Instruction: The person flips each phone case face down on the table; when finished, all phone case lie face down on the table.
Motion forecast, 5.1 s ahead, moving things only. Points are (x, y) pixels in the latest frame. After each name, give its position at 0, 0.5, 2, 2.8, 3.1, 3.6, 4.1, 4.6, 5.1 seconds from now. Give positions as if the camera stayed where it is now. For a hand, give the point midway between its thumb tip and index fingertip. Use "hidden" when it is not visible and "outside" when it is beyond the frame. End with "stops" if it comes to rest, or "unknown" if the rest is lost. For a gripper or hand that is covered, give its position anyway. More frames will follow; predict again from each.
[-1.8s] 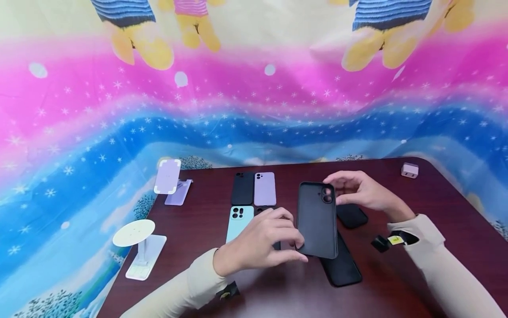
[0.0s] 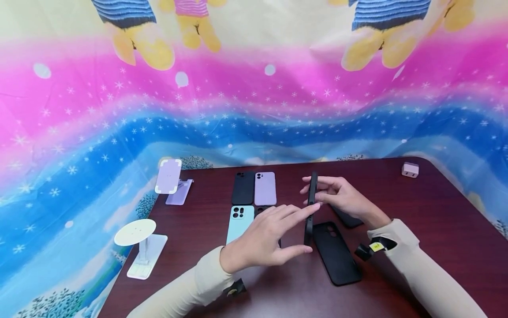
black phone case: (310, 209) (306, 203) (298, 191) (292, 187) (291, 187) stops
black phone case: (337, 254) (337, 254) (337, 254) (337, 254) (337, 254) (337, 254) (337, 254) (333, 254) (322, 240)
left hand: (318, 230) (307, 220) (296, 205) (291, 201) (289, 201) (293, 200) (322, 262) (333, 295) (311, 272)
right hand: (312, 187) (318, 184) (309, 170) (299, 173) (299, 173) (297, 173) (330, 210) (337, 234) (340, 227)

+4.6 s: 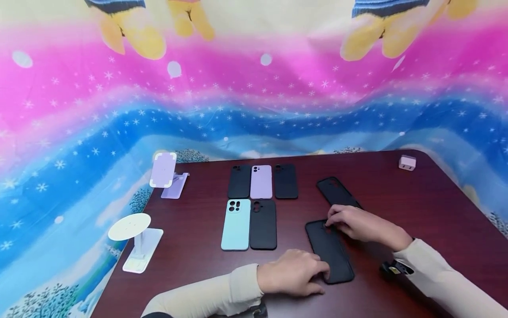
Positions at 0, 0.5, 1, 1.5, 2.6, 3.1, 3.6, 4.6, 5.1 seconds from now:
black phone case: (329, 251) (319, 238) (313, 210) (314, 204) (320, 205) (321, 202) (316, 204) (310, 202) (306, 203)
left hand: (329, 289) (307, 267) (294, 234) (294, 232) (300, 232) (304, 230) (309, 226) (306, 224) (302, 224)
right hand: (334, 229) (337, 222) (336, 190) (332, 183) (326, 178) (326, 176) (322, 178) (325, 175) (320, 176)

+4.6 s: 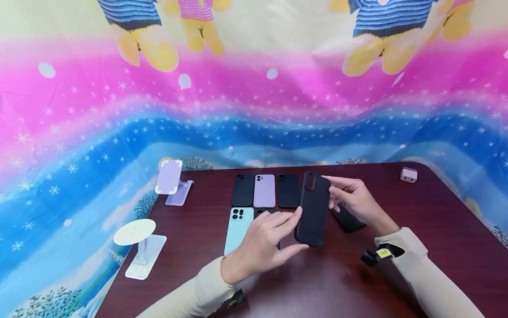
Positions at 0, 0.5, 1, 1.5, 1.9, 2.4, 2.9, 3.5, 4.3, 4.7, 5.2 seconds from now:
black phone case: (313, 209) (306, 209) (303, 227) (299, 233) (295, 232) (291, 249) stops
black phone case: (348, 219) (348, 219) (348, 219) (348, 219) (348, 219) (348, 219) (338, 212) (325, 213) (299, 212) (280, 209) (280, 199)
left hand: (309, 231) (305, 231) (302, 244) (297, 250) (294, 248) (343, 237) (346, 243) (326, 230) (304, 234) (300, 241) (300, 241)
right hand: (328, 183) (323, 184) (313, 205) (307, 213) (305, 213) (347, 189) (347, 198) (343, 195) (319, 186) (317, 188) (310, 189)

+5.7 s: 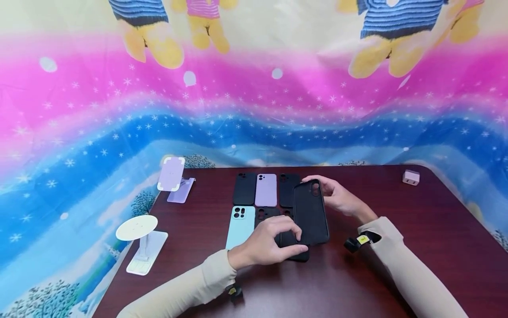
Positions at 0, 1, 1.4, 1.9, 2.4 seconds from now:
black phone case: (310, 213) (309, 211) (310, 208) (316, 202) (322, 207)
left hand: (306, 246) (313, 226) (309, 222) (314, 209) (324, 214)
right hand: (309, 190) (312, 191) (323, 184) (330, 177) (330, 185)

